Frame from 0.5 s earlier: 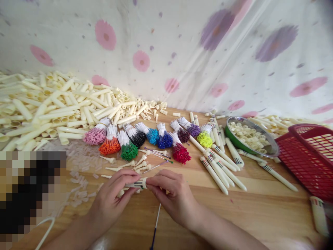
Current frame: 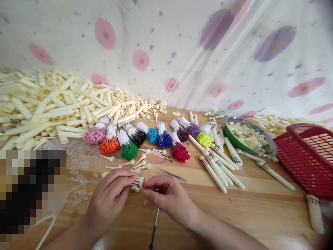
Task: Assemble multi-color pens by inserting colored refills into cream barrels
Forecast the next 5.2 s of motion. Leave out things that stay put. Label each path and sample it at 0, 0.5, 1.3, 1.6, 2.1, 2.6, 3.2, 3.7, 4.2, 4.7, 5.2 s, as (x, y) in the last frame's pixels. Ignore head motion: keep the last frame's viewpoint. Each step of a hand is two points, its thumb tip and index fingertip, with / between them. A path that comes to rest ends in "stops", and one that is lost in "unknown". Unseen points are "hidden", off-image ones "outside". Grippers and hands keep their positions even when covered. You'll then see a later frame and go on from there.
cream slotted pen barrel: (136, 182) (134, 181) (131, 180) (131, 179) (132, 175) (137, 181) (138, 182) (139, 183) (139, 183) (134, 183) (136, 182)
dark blue refill: hidden hidden hidden hidden (160, 167) (162, 177) (161, 179) (162, 178) (162, 180) (146, 181) (147, 180)
left hand: (129, 180)/(138, 181) (137, 184)/(138, 175) (133, 184)/(135, 175) (132, 182)/(133, 175) (132, 179)/(132, 171) (134, 184)/(136, 178) (135, 186)/(138, 179) (136, 185)/(139, 180) (136, 185)/(139, 180) (136, 185)/(138, 179) (135, 185)/(136, 178)
right hand: (142, 192)/(139, 190) (154, 171)/(147, 167) (165, 134)/(167, 141) (168, 143)/(169, 149) (173, 163)/(180, 177) (172, 173)/(183, 180) (171, 175)/(181, 181) (172, 177)/(182, 183) (171, 177)/(181, 182) (145, 177)/(152, 187) (155, 181)/(147, 178)

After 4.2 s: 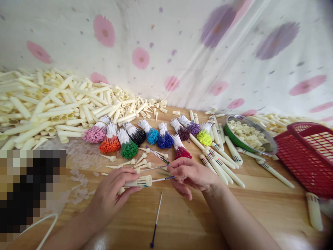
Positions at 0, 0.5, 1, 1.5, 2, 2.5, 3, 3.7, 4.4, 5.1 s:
cream slotted pen barrel: (140, 182) (135, 182) (137, 181) (136, 181) (137, 181) (137, 182) (134, 179) (133, 176) (135, 177) (135, 177)
dark blue refill: (163, 179) (147, 180) (148, 179) hidden hidden hidden hidden hidden hidden hidden
left hand: (137, 185)/(139, 179) (137, 184)/(139, 178) (136, 184)/(137, 177) (136, 184)/(138, 177) (136, 184)/(138, 178) (137, 184)/(137, 180) (134, 179)/(133, 179) stops
right hand: (172, 176)/(182, 181) (146, 176)/(153, 187) (156, 180)/(148, 177) (156, 181)/(146, 181) (152, 180)/(145, 186) (154, 180)/(146, 189) (145, 189)/(143, 183) (184, 151)/(189, 156) (186, 156)/(178, 154) (185, 156)/(182, 153)

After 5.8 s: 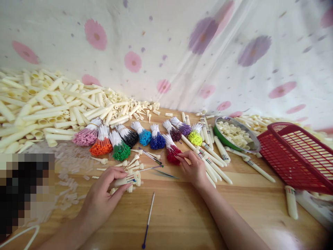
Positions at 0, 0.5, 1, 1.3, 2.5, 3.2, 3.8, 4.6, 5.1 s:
cream slotted pen barrel: (127, 180) (127, 180) (127, 181) (127, 180) (129, 179) (129, 179) (131, 182) (133, 183) (133, 189)
crimson refill: hidden (174, 154) (176, 156) (178, 166) (164, 173) (152, 174) (152, 177) (147, 180) (145, 185)
bundle of crimson refills: (173, 152) (177, 161) (178, 164) (176, 166) (175, 156) stops
left hand: (127, 181)/(125, 179) (128, 181)/(126, 179) (127, 181)/(125, 179) (127, 181)/(125, 178) (128, 182)/(127, 178) (128, 182)/(128, 178) (130, 183)/(130, 179) (133, 185)/(133, 181) (136, 191)/(134, 186)
right hand: (178, 155)/(178, 158) (188, 154)/(188, 154) (187, 157)/(184, 157) (184, 173)/(181, 172) (184, 170)/(178, 169) (164, 172)/(161, 176) (161, 175)/(159, 180) (158, 183)/(149, 179) (157, 188)/(146, 184)

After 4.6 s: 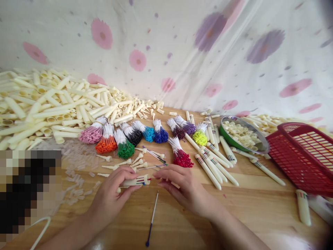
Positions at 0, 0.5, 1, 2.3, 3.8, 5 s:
bundle of crimson refills: (181, 155) (181, 155) (181, 155) (181, 155) (180, 156) (170, 138)
left hand: (137, 183)/(137, 179) (140, 189)/(138, 184) (139, 187)/(138, 183) (136, 183)/(141, 182) (134, 177)/(136, 172) (130, 179)/(133, 173)
right hand: (162, 182)/(153, 178) (162, 186)/(150, 182) (154, 184)/(151, 184) (155, 180)/(150, 188) (176, 148)/(181, 140) (188, 118)/(186, 122)

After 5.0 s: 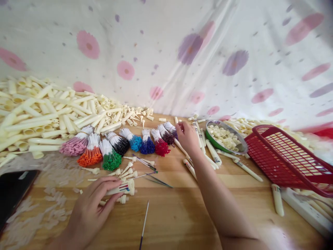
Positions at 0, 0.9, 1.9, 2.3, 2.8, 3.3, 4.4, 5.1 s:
cream slotted pen barrel: (122, 188) (123, 190) (123, 192) (123, 192) (124, 193) (122, 192) (128, 195) (127, 199)
purple refill: hidden hidden hidden hidden hidden (154, 181) (140, 192) hidden
left hand: (118, 192)/(122, 186) (120, 194)/(122, 187) (120, 197)/(122, 189) (120, 197)/(123, 189) (121, 196)/(124, 189) (118, 193)/(121, 188) (125, 197)/(128, 195) (128, 201)/(126, 197)
right hand: (176, 126)/(175, 128) (171, 133)/(169, 137) (170, 134)/(168, 132) (171, 134)/(170, 137) (172, 139)/(174, 141) (174, 180)/(178, 187) (139, 196)/(141, 196) (149, 197)/(138, 197)

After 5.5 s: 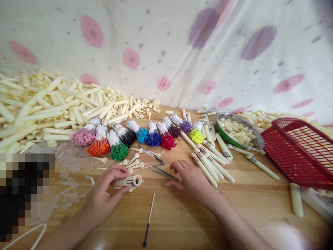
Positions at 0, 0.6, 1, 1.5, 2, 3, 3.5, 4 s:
teal tweezers: (166, 174) (155, 183) (150, 179) (149, 179) stops
right hand: (167, 180)/(170, 171) (164, 182)/(160, 179) (160, 179)/(157, 180) (158, 178)/(156, 182) (159, 184)/(154, 182) (159, 183)/(155, 180) (159, 184)/(156, 183) (163, 183)/(157, 181)

